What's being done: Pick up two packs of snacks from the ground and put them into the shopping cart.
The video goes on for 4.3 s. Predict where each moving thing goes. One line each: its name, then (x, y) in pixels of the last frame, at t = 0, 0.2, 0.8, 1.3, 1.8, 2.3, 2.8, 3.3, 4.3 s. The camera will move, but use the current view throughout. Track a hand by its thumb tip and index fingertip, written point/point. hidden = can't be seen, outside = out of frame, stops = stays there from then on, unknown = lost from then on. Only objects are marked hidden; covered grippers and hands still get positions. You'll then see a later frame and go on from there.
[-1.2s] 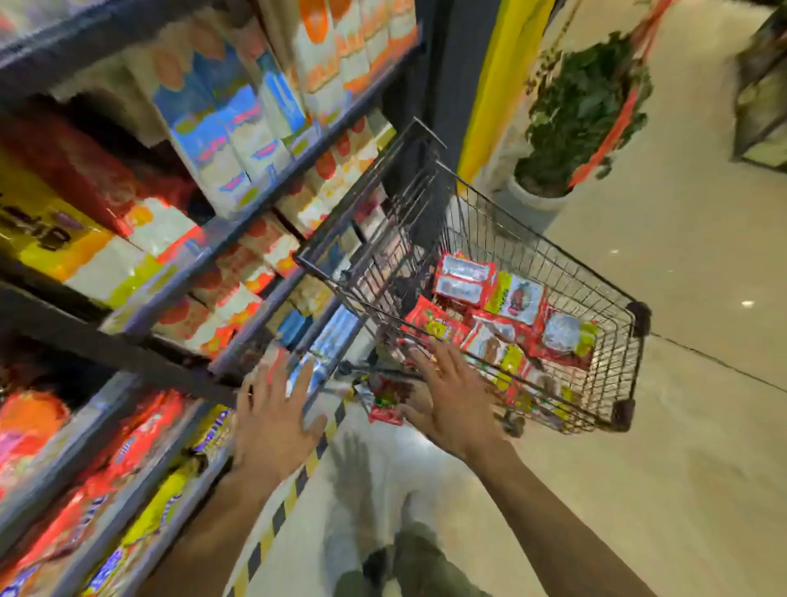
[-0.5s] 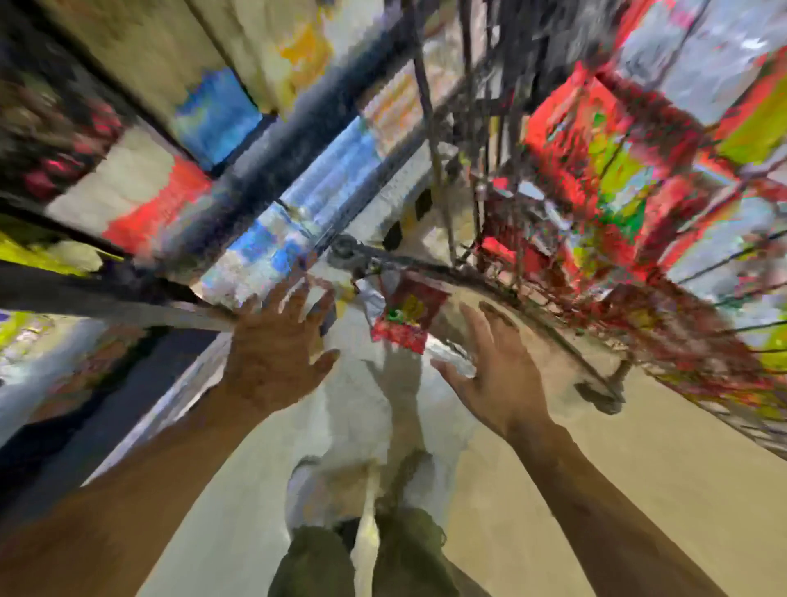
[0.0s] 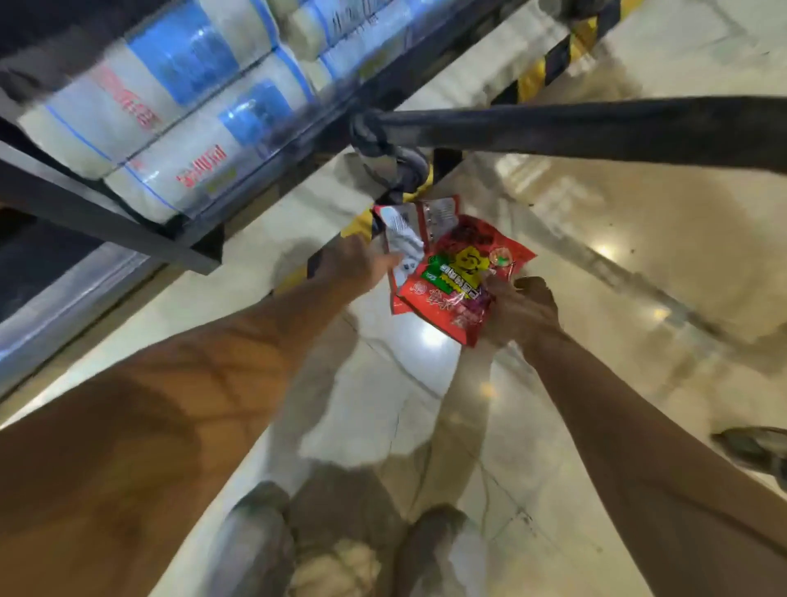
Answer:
red snack pack with yellow cartoon figure: (461, 278) (458, 280) (574, 374) hidden hidden hidden hidden hidden hidden
left hand: (408, 253)/(376, 251) (423, 247)/(393, 241) (253, 283)/(246, 238) unknown
right hand: (481, 278)/(498, 290) (460, 266)/(474, 281) (603, 356)/(623, 340) unknown

